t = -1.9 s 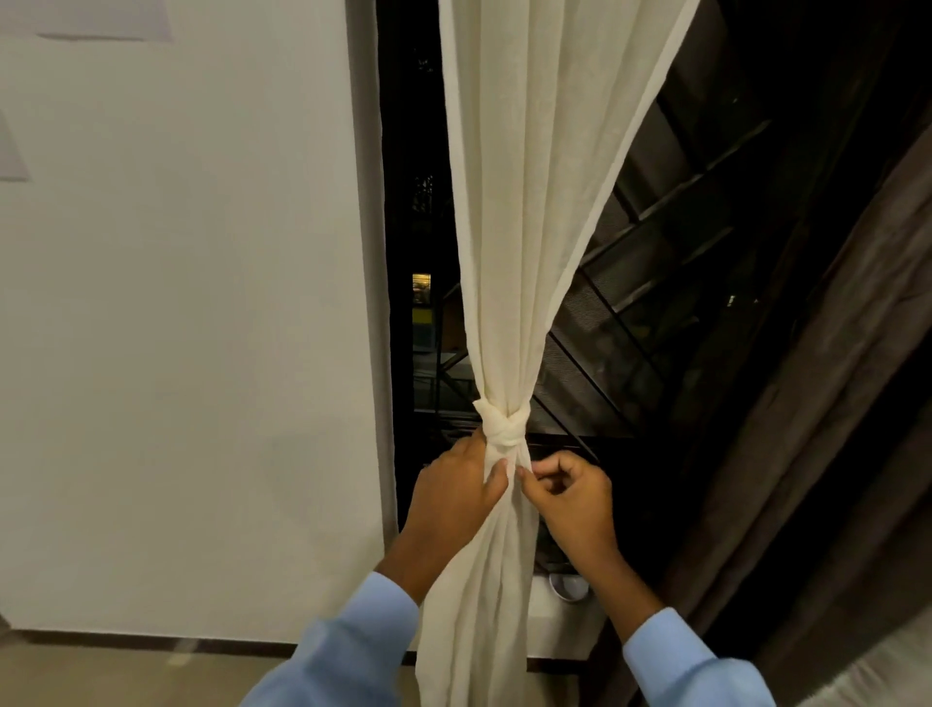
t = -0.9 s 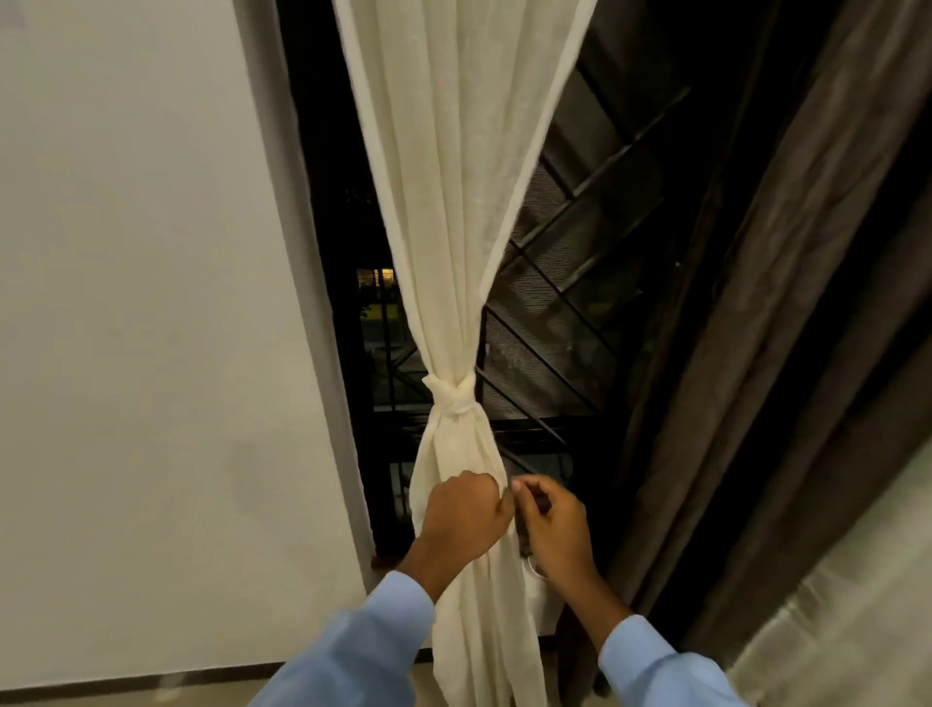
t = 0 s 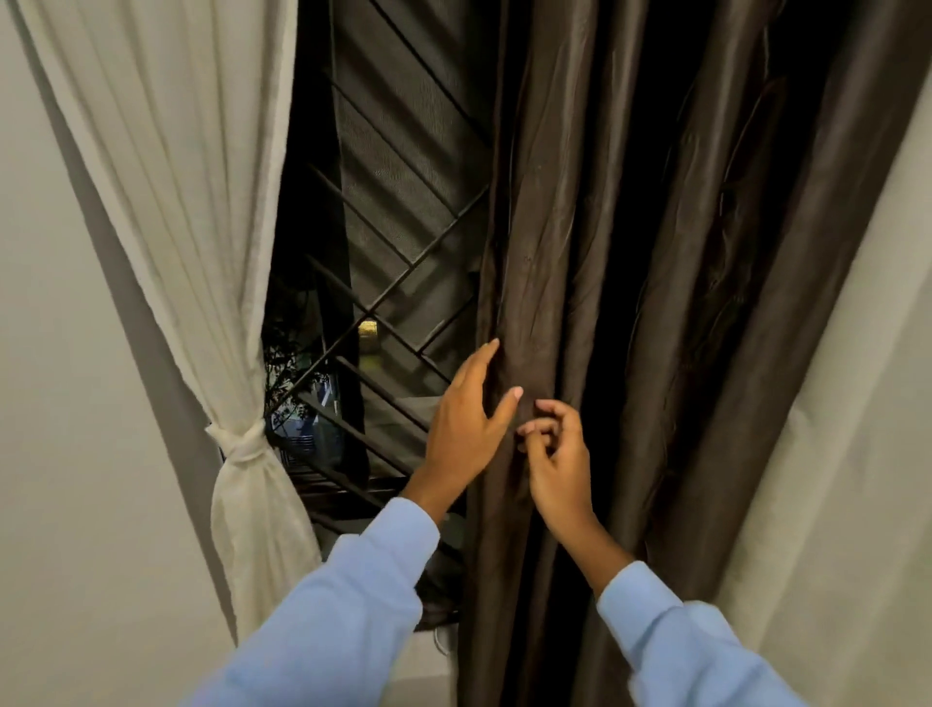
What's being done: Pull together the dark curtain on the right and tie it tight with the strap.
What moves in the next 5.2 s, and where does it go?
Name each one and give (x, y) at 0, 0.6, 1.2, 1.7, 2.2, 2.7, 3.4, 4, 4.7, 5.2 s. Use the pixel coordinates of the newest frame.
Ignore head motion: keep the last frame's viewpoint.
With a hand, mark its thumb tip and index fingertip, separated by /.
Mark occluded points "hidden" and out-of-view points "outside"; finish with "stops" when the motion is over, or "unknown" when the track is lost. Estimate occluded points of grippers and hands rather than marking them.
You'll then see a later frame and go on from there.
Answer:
dark brown curtain: (655, 335) (703, 228) (642, 203) (768, 200) (819, 201) (807, 201) (840, 206) (866, 212) (878, 210) (798, 208)
left hand: (517, 386)/(495, 341) (553, 311)/(556, 291) (535, 271)/(535, 279) (563, 270)/(558, 249) (644, 272)/(630, 298) (622, 271)/(605, 296) (633, 262)/(618, 267) (689, 255)/(681, 296) (647, 272)/(640, 290) (658, 274)/(655, 296)
right hand: (530, 426)/(536, 404) (568, 279)/(582, 266) (548, 327)/(550, 308) (674, 275)/(693, 259) (635, 309)/(629, 287) (681, 309)/(676, 292) (713, 286)/(722, 279) (656, 319)/(650, 314) (762, 273)/(794, 249) (662, 313)/(663, 299)

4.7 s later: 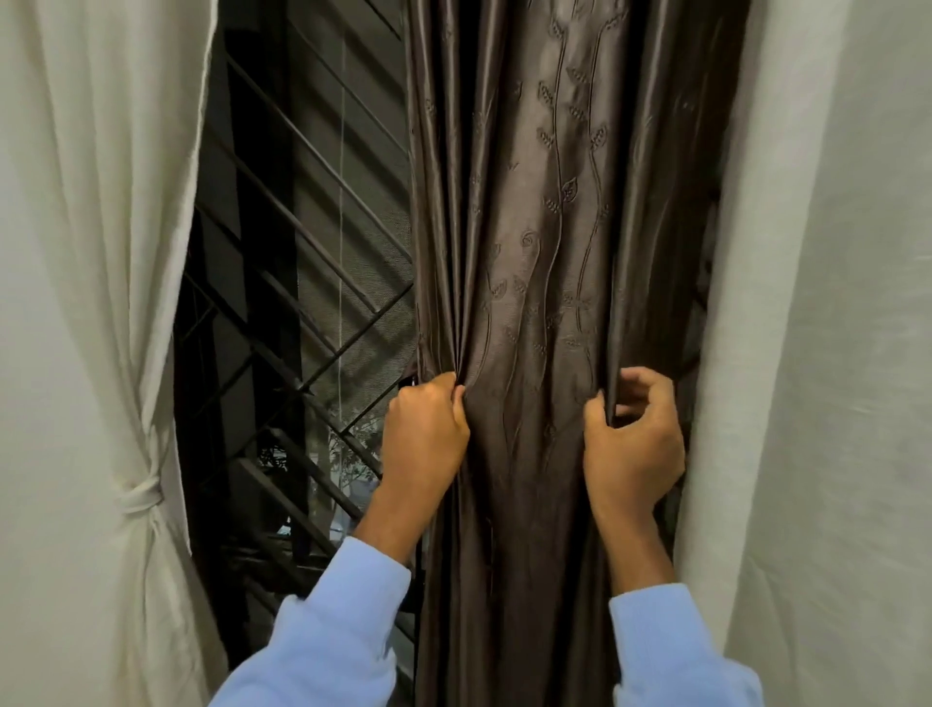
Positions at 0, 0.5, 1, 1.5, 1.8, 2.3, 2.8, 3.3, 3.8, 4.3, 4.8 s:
dark brown curtain: (539, 350) (486, 341) (488, 358) (508, 347) (489, 334) (478, 323) (483, 322) (489, 320) (494, 311) (496, 301) (492, 315)
brown tie strap with white ends: hidden hidden hidden hidden hidden hidden hidden (425, 409) (461, 434) (533, 385) (502, 380)
left hand: (459, 384)/(454, 400) (460, 387)/(456, 409) (471, 384)/(458, 401) (476, 386)/(465, 406) (484, 385)/(472, 403) (482, 391)/(481, 393) (467, 377)/(470, 402) (435, 391)/(418, 388) (475, 375)/(483, 354) (503, 364)/(492, 324) (435, 374)/(463, 392)
right hand: (600, 395)/(627, 373) (479, 427)/(476, 413) (480, 430)/(468, 414) (602, 368)/(615, 361) (524, 381)/(535, 372) (499, 374)/(468, 351) (490, 355)/(485, 354) (478, 388)/(514, 329) (464, 405)/(497, 338) (521, 370)/(504, 363) (524, 356)/(509, 361)

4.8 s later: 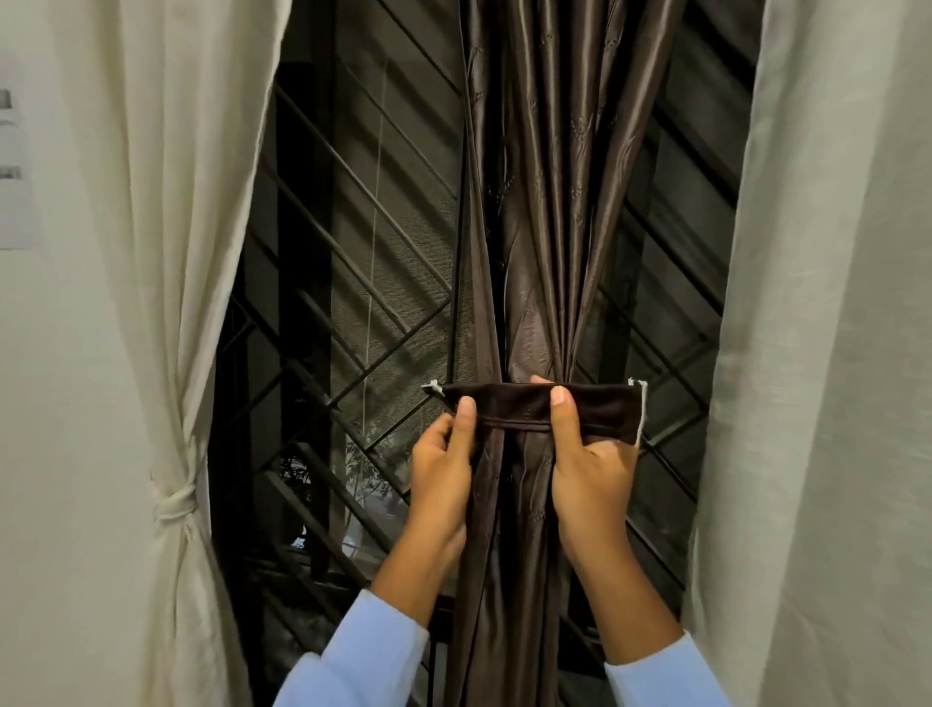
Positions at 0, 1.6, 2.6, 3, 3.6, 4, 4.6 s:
dark brown curtain: (527, 343) (500, 347) (513, 334) (521, 326) (507, 327) (515, 328) (506, 322)
brown tie strap with white ends: (536, 408) (501, 416) (518, 411) (530, 423) (504, 418) (507, 398) (495, 385)
left hand: (469, 399)/(494, 417) (533, 438)/(520, 421) (533, 367)/(467, 289) (570, 369)/(507, 384) (508, 405)/(512, 401) (509, 389)/(518, 379) (490, 391)/(496, 381)
right hand: (561, 386)/(543, 390) (530, 416)/(541, 404) (524, 421)/(540, 396) (523, 432)/(525, 413) (520, 448)/(496, 431) (531, 415)/(508, 411) (513, 373)/(499, 359)

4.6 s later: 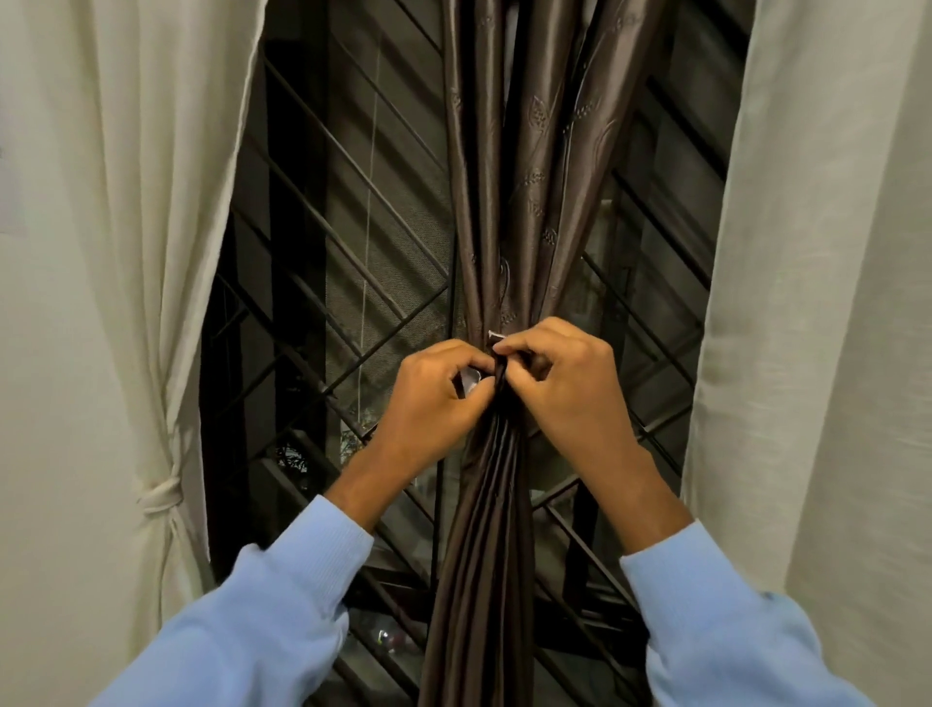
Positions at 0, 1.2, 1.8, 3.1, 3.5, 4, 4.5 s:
brown tie strap with white ends: (495, 370) (503, 371) (501, 362) (509, 369) (506, 377) (507, 386) (508, 385)
left hand: (490, 376)/(496, 366) (507, 341)/(508, 333) (497, 329)/(497, 330) (515, 321)/(515, 324) (521, 336)/(516, 344) (534, 373)/(484, 380) (520, 353)/(508, 362)
right hand: (514, 358)/(499, 344) (518, 359)/(517, 340) (508, 416)/(489, 408) (512, 397)/(510, 399) (525, 392)/(525, 401) (512, 406)/(510, 424) (533, 396)/(535, 395)

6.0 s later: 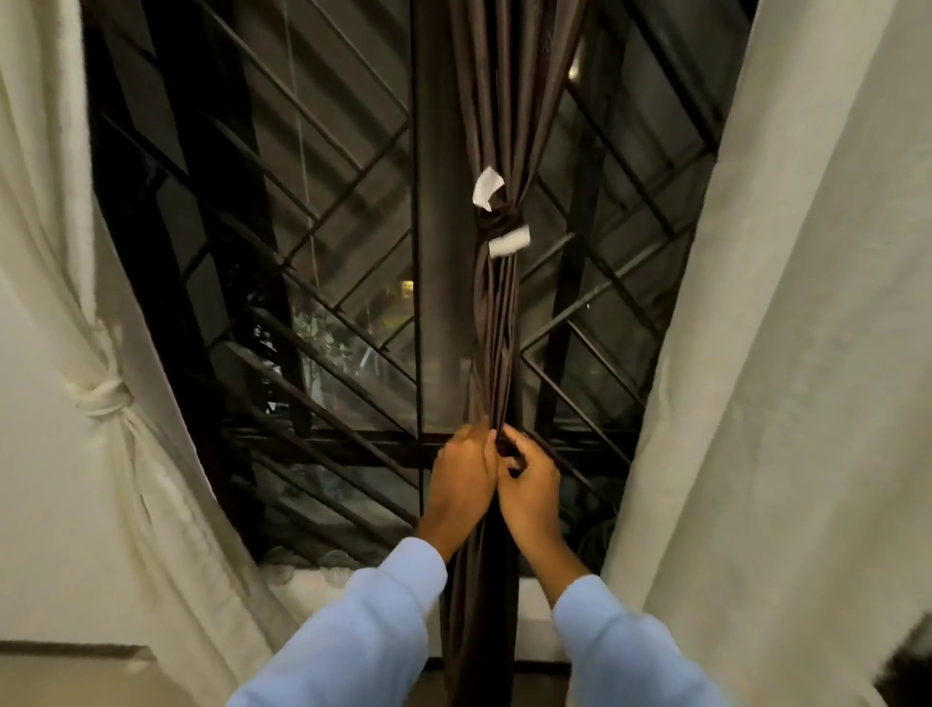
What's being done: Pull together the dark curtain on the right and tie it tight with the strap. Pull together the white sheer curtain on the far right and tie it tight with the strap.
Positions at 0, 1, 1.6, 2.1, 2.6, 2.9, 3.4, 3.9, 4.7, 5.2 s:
dark brown curtain: (498, 328) (498, 350) stops
white sheer curtain: (794, 364) (899, 383) outside (867, 357) outside outside outside outside outside outside
left hand: (490, 430)/(491, 423) (695, 485)/(676, 459) (742, 453)/(742, 473) (622, 423)/(603, 413) (708, 468)/(705, 465) (733, 474)/(736, 476) (722, 464)/(724, 493) (710, 459)/(708, 488) (786, 476)/(773, 498) (819, 470)/(796, 503)
right hand: (494, 448)/(502, 423) (683, 534)/(726, 484) (815, 509)/(851, 481) (774, 453)/(790, 448) (719, 480)/(716, 470) (733, 486)/(726, 486) (820, 498)/(846, 470) (909, 477)/outside (792, 486)/(792, 477) (788, 517)/(789, 507)

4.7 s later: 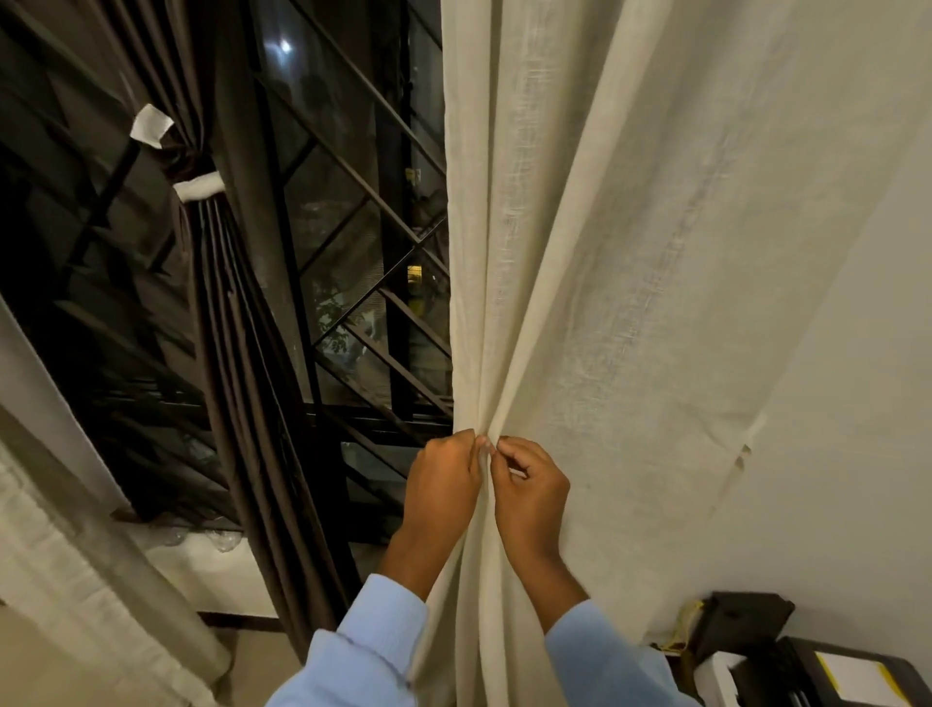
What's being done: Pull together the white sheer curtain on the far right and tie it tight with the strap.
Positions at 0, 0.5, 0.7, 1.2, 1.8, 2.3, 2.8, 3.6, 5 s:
white sheer curtain: (604, 335) (610, 345) (607, 349) (605, 345) (596, 352) (577, 357) (557, 353) (556, 341) (536, 341)
left hand: (482, 437)/(477, 460) (514, 433)/(499, 465) (507, 447)/(504, 474) (476, 438)/(482, 455) (487, 442)/(486, 454) (512, 445)/(508, 462) (524, 432)/(511, 466) (503, 447)/(493, 466) (528, 445)/(529, 444)
right hand: (492, 448)/(490, 439) (499, 479)/(495, 469) (509, 483)/(502, 479) (691, 455)/(765, 460) (698, 459)/(703, 464) (540, 467)/(544, 452) (517, 469)/(510, 460) (607, 390)/(627, 388) (548, 435)/(550, 428)

